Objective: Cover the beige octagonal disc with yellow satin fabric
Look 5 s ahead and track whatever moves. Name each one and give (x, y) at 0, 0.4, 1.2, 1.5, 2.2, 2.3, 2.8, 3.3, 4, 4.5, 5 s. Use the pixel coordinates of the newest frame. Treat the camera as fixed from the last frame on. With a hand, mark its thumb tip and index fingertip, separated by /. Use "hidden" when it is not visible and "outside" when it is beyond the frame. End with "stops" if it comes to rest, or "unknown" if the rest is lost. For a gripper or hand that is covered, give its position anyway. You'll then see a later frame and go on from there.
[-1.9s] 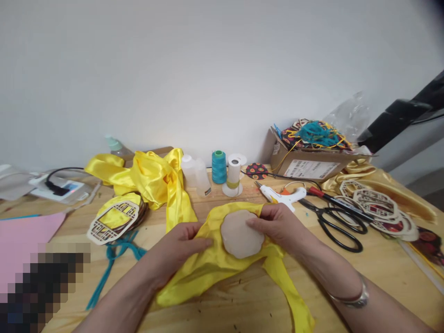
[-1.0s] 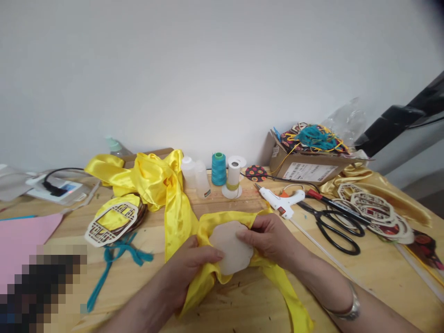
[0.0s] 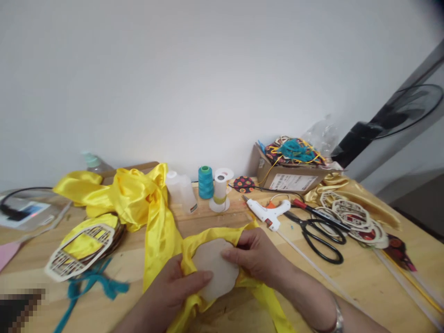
beige octagonal disc: (216, 268) (217, 265) (208, 258) (208, 256) (205, 252) (204, 251) (195, 243) (208, 257) (204, 250) stops
yellow satin fabric: (188, 254) (188, 254) (181, 250) (180, 246) (178, 240) (177, 238) (166, 233) (177, 244) (174, 238) (173, 241) (172, 242)
large black scissors: (314, 229) (314, 229) (310, 232) (310, 230) (297, 275) (276, 263) (266, 249) (267, 258) (261, 255) stops
left hand: (218, 267)/(221, 249) (220, 267)/(224, 247) (207, 263)/(212, 243) (206, 261)/(211, 245) (207, 258)/(209, 234) (205, 256)/(206, 231) (195, 246)/(195, 220) (206, 259)/(206, 231) (204, 251)/(204, 227) (205, 253)/(203, 227) (205, 256)/(202, 226)
right hand: (221, 250)/(232, 265) (222, 250)/(230, 263) (314, 234)/(313, 233) (318, 234)/(317, 231) (281, 273)/(273, 279) (260, 263)/(267, 278) (261, 247)/(254, 269) (267, 267)/(254, 279) (258, 259)/(247, 276) (257, 258)/(246, 281) (257, 260)/(249, 282)

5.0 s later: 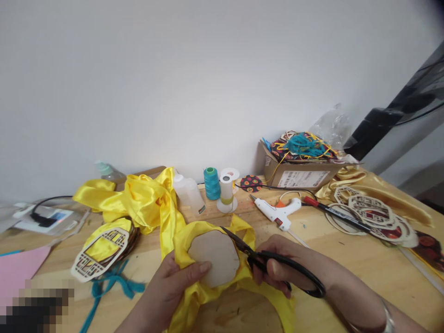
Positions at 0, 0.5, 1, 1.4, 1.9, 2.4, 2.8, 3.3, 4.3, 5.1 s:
beige octagonal disc: (214, 258) (211, 261) (210, 262) (210, 263) (209, 262) (210, 261) (213, 265) (216, 269) (222, 282) (225, 287)
yellow satin fabric: (182, 247) (179, 250) (177, 251) (177, 252) (176, 251) (176, 251) (180, 255) (183, 260) (193, 269) (195, 272)
large black scissors: (268, 262) (268, 262) (268, 265) (268, 266) (267, 265) (265, 262) (269, 265) (273, 264) (284, 271) (291, 278)
left hand: (214, 260)/(211, 229) (212, 262)/(215, 241) (209, 265)/(214, 243) (210, 264)/(214, 243) (209, 263)/(213, 243) (208, 263)/(212, 243) (212, 268)/(215, 251) (213, 272)/(218, 253) (217, 288)/(227, 267) (222, 292)/(228, 275)
right hand: (267, 266)/(261, 287) (269, 272)/(267, 290) (271, 273)/(270, 292) (271, 274)/(272, 292) (270, 276)/(279, 283) (268, 282)/(275, 280) (273, 285)/(277, 283) (269, 299)/(284, 285) (276, 317)/(299, 284) (279, 311)/(307, 294)

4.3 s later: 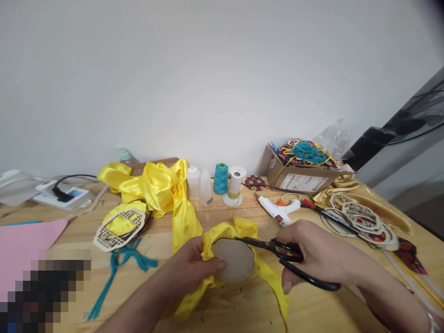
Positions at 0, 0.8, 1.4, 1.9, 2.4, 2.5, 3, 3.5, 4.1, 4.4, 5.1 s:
beige octagonal disc: (232, 259) (235, 263) (236, 263) (236, 263) (238, 266) (238, 266) (238, 266) (239, 267) (240, 270) stops
yellow satin fabric: (207, 246) (210, 249) (210, 249) (210, 248) (212, 250) (212, 250) (214, 250) (214, 251) (216, 253) stops
large black scissors: (286, 254) (293, 259) (292, 259) (291, 258) (288, 260) (288, 261) (289, 259) (289, 261) (289, 263) (286, 263) (284, 265)
left hand: (229, 262)/(237, 248) (233, 266)/(237, 255) (233, 267)/(238, 258) (233, 267)/(237, 259) (236, 267)/(239, 260) (236, 267)/(239, 262) (234, 269)/(238, 262) (235, 270)/(240, 268) (238, 275)/(244, 270) (236, 274)/(243, 269) (238, 276)/(248, 270)
right hand: (279, 288)/(298, 266) (282, 283)/(305, 272) (285, 275)/(304, 270) (282, 286)/(301, 267) (279, 278)/(297, 266) (280, 280)/(297, 266) (281, 274)/(300, 263) (282, 284)/(302, 267) (281, 288)/(302, 271) (278, 280)/(298, 270) (276, 292)/(293, 273)

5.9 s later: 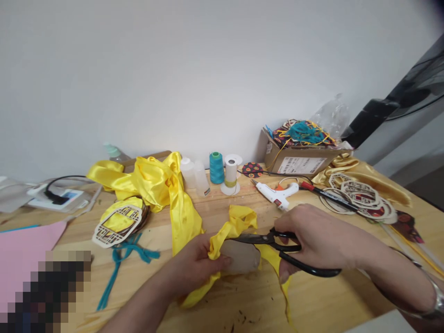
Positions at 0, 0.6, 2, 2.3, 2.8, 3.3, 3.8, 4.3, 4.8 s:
beige octagonal disc: (240, 256) (241, 258) (229, 240) (230, 242) (235, 250) (241, 232) (249, 206) (239, 219) (232, 226)
yellow satin fabric: (215, 242) (216, 244) (202, 227) (204, 230) (213, 237) (213, 228) (218, 222) (206, 209) (201, 211)
large black scissors: (284, 246) (279, 248) (278, 231) (282, 222) stops
left hand: (236, 262)/(243, 259) (237, 265)/(246, 260) (226, 242)/(229, 227) (229, 243)/(234, 222) (232, 252)/(238, 225) (222, 232)/(220, 203) (236, 269)/(246, 277) (200, 208)/(216, 197) (209, 214)/(219, 207)
right hand: (277, 273)/(294, 249) (271, 273)/(293, 251) (273, 215)/(273, 221) (228, 242)/(226, 234) (232, 240)/(240, 251) (235, 219)/(240, 227) (246, 194)/(246, 200) (239, 203)/(235, 208) (231, 210)/(230, 217)

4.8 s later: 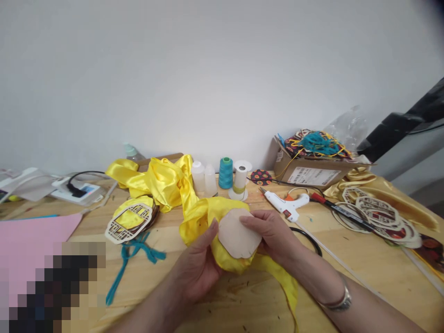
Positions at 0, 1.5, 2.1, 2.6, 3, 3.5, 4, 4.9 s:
beige octagonal disc: (240, 233) (236, 237) (234, 240) (234, 238) (233, 238) (228, 233) (229, 236) (223, 230)
yellow satin fabric: (210, 215) (210, 216) (209, 216) (208, 217) (207, 217) (204, 212) (205, 213) (200, 211)
large black scissors: (302, 237) (302, 237) (302, 237) (302, 237) (302, 237) (302, 237) (289, 238) (290, 232)
left hand: (218, 219)/(228, 212) (224, 223)/(227, 211) (235, 238)/(235, 217) (231, 230)/(230, 213) (234, 234)/(234, 216) (231, 229)/(232, 219) (232, 232)/(232, 217) (227, 225)/(224, 209)
right hand: (241, 217)/(238, 223) (236, 221)/(238, 231) (235, 224)/(238, 235) (234, 223)/(234, 233) (234, 224)/(232, 233) (250, 217)/(252, 223) (297, 246)/(290, 241) (284, 238)/(289, 245)

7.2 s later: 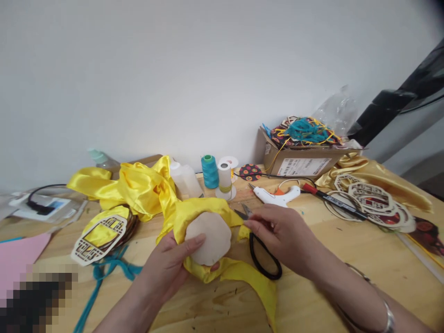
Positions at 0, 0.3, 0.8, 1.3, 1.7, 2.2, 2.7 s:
beige octagonal disc: (208, 239) (218, 250) (221, 253) stops
yellow satin fabric: (180, 219) (191, 227) (194, 228) stops
left hand: (209, 235)/(208, 215) (218, 247)/(221, 226) (221, 250)/(224, 230) (221, 251)/(224, 234) (212, 238)/(222, 229) (207, 232)/(221, 230) (216, 246)/(224, 233)
right hand: (249, 223)/(255, 232) (229, 243)/(235, 242) (232, 238)/(236, 243) (232, 236)/(238, 240) stops

